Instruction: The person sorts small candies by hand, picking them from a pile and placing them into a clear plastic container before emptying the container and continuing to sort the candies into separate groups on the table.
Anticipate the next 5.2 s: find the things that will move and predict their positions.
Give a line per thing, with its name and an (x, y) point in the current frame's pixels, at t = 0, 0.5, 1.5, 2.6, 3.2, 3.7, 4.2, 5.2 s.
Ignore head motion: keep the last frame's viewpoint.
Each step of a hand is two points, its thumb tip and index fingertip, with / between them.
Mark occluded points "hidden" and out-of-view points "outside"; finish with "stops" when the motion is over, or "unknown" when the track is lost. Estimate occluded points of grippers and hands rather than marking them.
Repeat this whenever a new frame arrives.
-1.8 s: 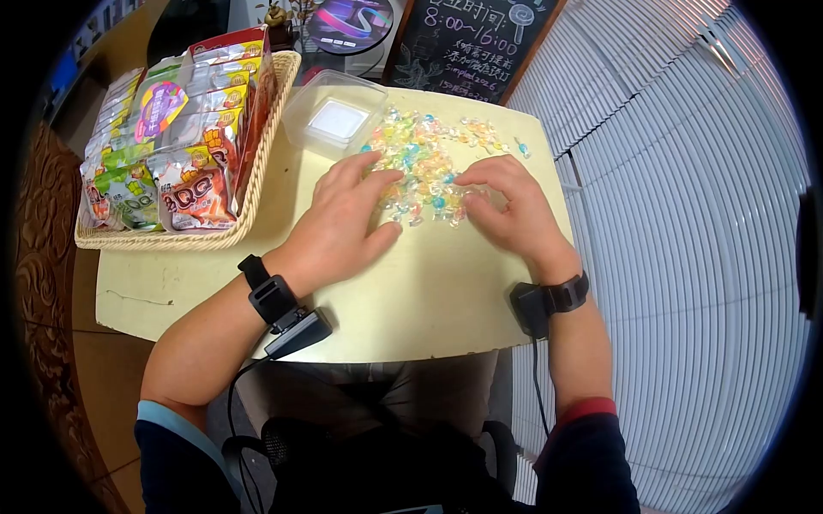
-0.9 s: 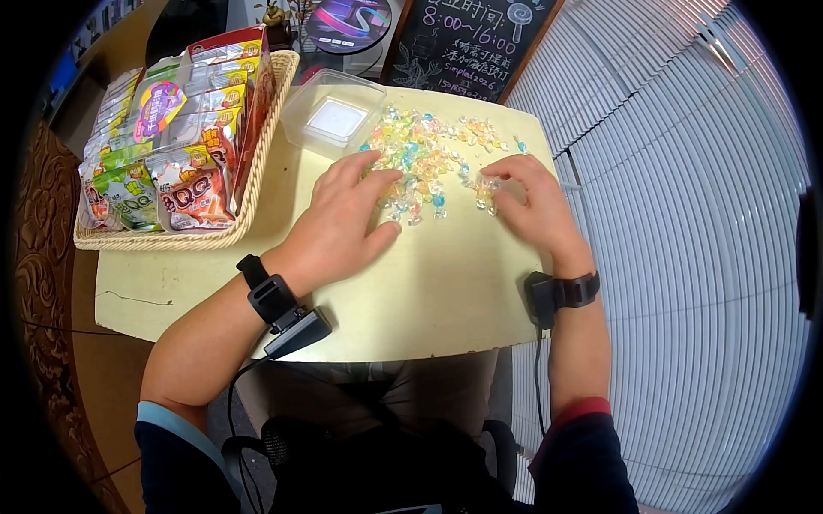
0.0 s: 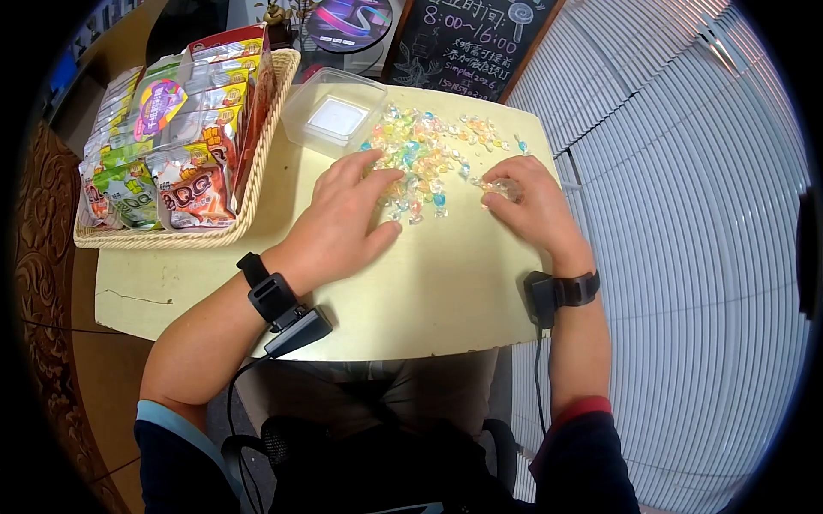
blue wrapped candy: (438, 199) (438, 199) (438, 199) (438, 199) (440, 203) (481, 160) (526, 154) (519, 155)
right hand: (489, 197)/(489, 175) (493, 189)/(488, 168) (509, 153)/(510, 140) (464, 192)/(464, 176) (444, 214)/(446, 194) (485, 170)/(489, 158) (530, 153)/(535, 144) (481, 179)/(469, 159)

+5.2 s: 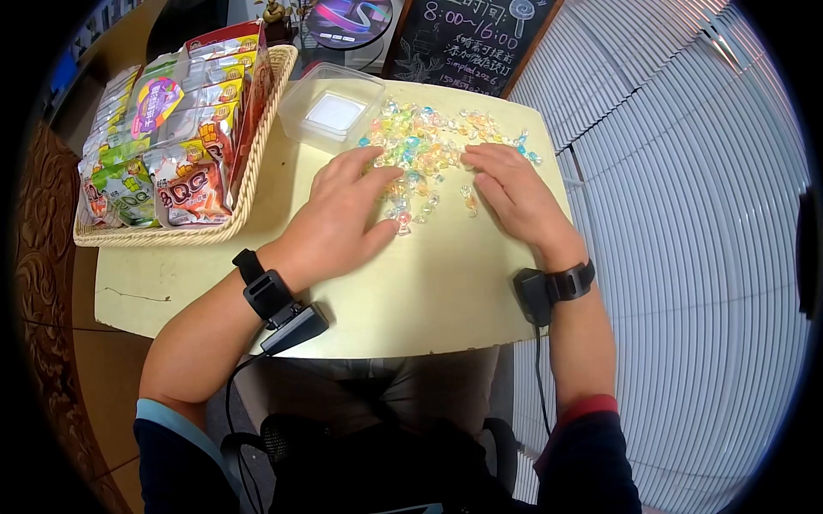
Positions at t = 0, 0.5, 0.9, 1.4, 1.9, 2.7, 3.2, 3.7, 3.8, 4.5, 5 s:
small bunch of wrapped candies: (505, 188) (503, 193) (502, 184) (494, 194) (494, 194) (476, 183) (469, 192) (481, 202) (485, 199) hidden hidden
right hand: (481, 174)/(469, 154) (516, 194)/(513, 176) (511, 184)/(512, 177) (520, 175)/(518, 169) (523, 182)/(523, 167) (492, 175)/(485, 161) (481, 188)/(478, 174) (473, 204)/(471, 190) (466, 204)/(466, 190) (455, 179)/(451, 160) (461, 177)/(457, 161)

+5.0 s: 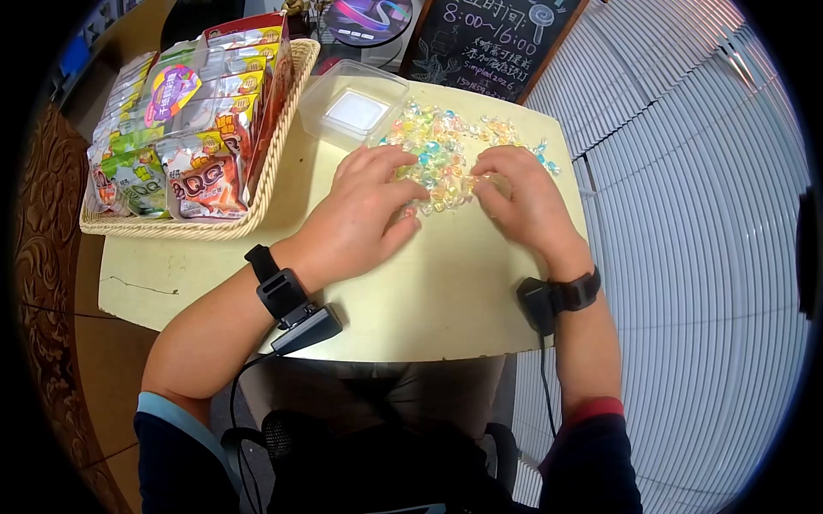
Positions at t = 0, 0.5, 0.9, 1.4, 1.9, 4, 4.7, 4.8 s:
right hand: (481, 183)/(478, 167) (472, 185)/(476, 171) (455, 183)/(455, 169) (450, 182)/(452, 171) (464, 168)/(462, 156) (537, 167)/(540, 171) (513, 176)/(516, 176) (514, 177)/(517, 177)

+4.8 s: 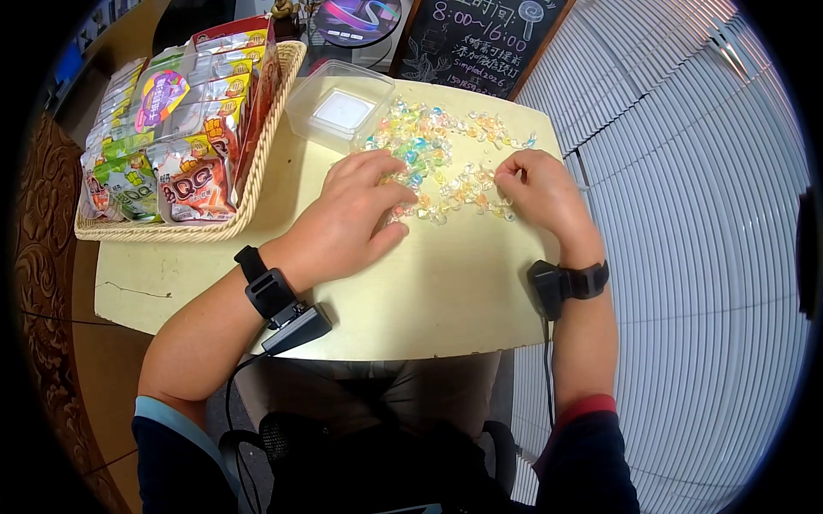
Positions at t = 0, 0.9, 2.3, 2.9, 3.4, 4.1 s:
right hand: (503, 172)/(506, 172) (475, 180)/(480, 180) (467, 199)/(465, 188) (517, 157)/(519, 151) (490, 153)/(491, 136) (458, 196)/(449, 174)

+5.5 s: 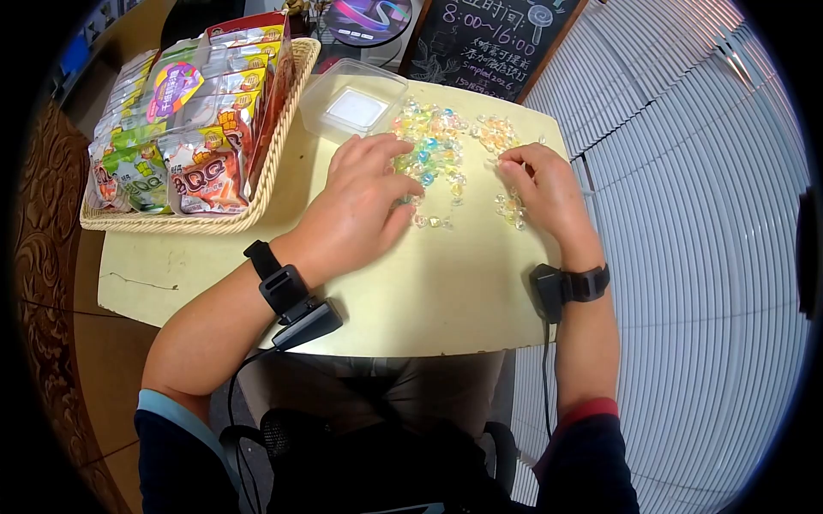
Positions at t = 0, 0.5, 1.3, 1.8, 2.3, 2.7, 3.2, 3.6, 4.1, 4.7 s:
pink wrapped candy: hidden hidden (416, 218) (419, 212) (424, 204) (499, 158) hidden hidden hidden hidden
left hand: (402, 208)/(412, 192) (404, 213)/(420, 197) (406, 216)/(414, 203) (413, 217)/(417, 204) (419, 209)/(424, 187) (417, 210)/(423, 180) (402, 197)/(411, 169) (408, 207)/(422, 189) (407, 200)/(418, 172) (397, 204)/(407, 158)
right hand: (506, 163)/(508, 161) (509, 164)/(511, 162) (543, 173)/(548, 179) (509, 184)/(514, 181) (450, 214)/(450, 186) (507, 164)/(508, 156) (512, 166)/(510, 154) (470, 211)/(465, 195) (481, 196)/(486, 183) (468, 190)/(468, 168)

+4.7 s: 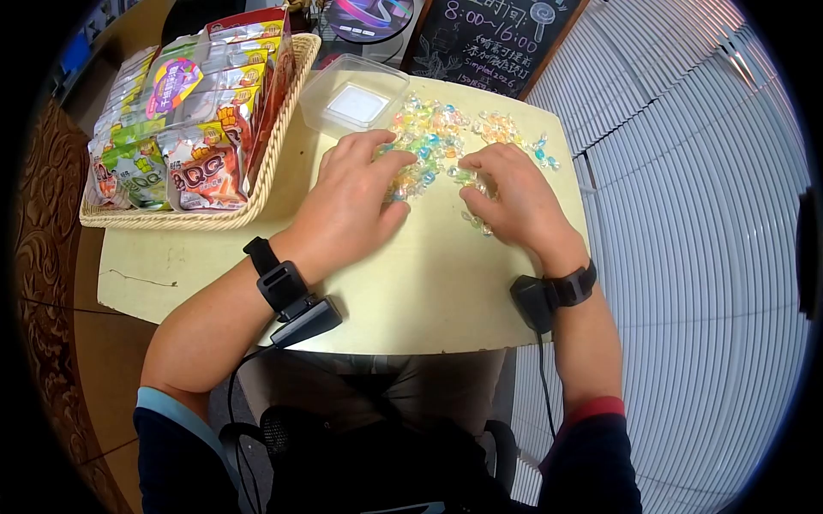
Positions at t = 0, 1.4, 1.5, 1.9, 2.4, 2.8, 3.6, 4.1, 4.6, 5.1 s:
blue wrapped candy: hidden hidden hidden (429, 187) (429, 187) (438, 196) (437, 194) (442, 192) (448, 190) (435, 215)
right hand: (470, 186)/(469, 164) (505, 185)/(502, 175) (502, 187)/(499, 178) (469, 177)/(457, 148) (462, 189)/(445, 164) (466, 194)/(452, 171) (494, 184)/(490, 173) (456, 193)/(455, 178) (454, 197)/(451, 184) (431, 220)/(429, 206)

